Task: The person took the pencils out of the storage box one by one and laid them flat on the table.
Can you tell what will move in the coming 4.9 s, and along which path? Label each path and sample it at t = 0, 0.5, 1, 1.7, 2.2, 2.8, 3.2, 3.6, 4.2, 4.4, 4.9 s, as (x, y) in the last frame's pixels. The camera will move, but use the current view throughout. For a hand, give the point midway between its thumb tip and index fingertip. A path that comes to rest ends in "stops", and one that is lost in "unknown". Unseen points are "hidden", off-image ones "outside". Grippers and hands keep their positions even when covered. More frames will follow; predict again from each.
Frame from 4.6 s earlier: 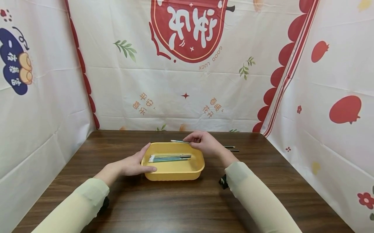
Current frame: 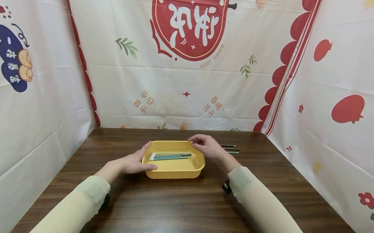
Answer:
green pencil: (169, 159) (169, 159) (169, 159) (169, 159) (170, 161) (170, 163) (171, 162) (170, 160) (171, 151) (177, 147) (195, 146)
right hand: (196, 144) (180, 145) (175, 150) (175, 159) (175, 162) (175, 163) (177, 163) (174, 160) (174, 151) (180, 148) (199, 147)

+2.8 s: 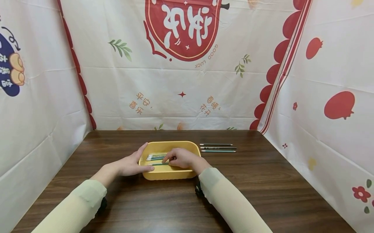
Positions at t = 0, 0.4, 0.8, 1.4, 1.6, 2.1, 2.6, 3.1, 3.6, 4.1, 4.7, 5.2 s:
green pencil: (167, 164) (168, 163) (167, 160) (167, 151) (173, 147) (192, 146) (214, 145) (221, 153) stops
right hand: (172, 164) (173, 163) (171, 161) (171, 152) (176, 148) (195, 146) (218, 145) (224, 153) (223, 157) (222, 156) (224, 148) (207, 137)

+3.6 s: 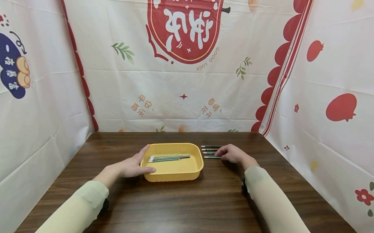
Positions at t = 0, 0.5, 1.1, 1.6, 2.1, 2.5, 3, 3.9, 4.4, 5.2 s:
green pencil: (165, 161) (165, 161) (165, 161) (165, 161) (165, 161) (165, 161) (165, 161) (170, 163) (170, 164) (172, 161)
right hand: (224, 158) (224, 158) (225, 150) (209, 139) (187, 142) (178, 147) (174, 154) (174, 164) (175, 164) (176, 162)

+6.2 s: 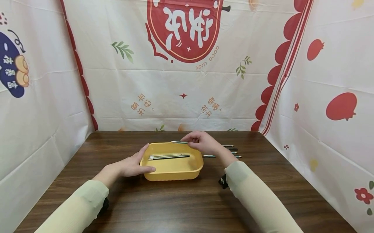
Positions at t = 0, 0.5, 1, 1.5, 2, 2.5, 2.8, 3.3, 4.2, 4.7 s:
green pencil: (187, 143) (213, 147) (222, 156) (223, 161) stops
right hand: (191, 143) (217, 147) (226, 156) (225, 161) (224, 161) (224, 161) (223, 159) (216, 150) (186, 147) (174, 149)

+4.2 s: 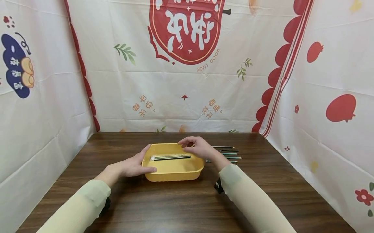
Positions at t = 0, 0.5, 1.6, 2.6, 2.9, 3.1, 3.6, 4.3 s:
black pencil: (171, 159) (171, 159) (171, 159) (171, 164) (171, 164) (171, 162) (170, 158) (173, 150)
right hand: (187, 147) (175, 149) (175, 160) (174, 165) (174, 164) (175, 163) (173, 160) (174, 151)

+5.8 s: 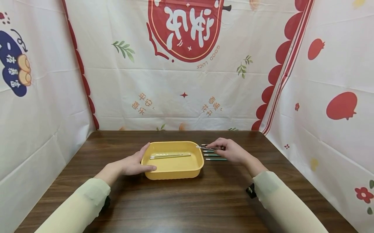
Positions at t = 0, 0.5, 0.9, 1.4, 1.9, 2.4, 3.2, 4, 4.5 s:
black pencil: (216, 150) (225, 156) (227, 162) stops
right hand: (217, 150) (228, 156) (228, 163) (227, 164) (227, 165) (227, 165) (222, 158) (206, 151) (192, 148)

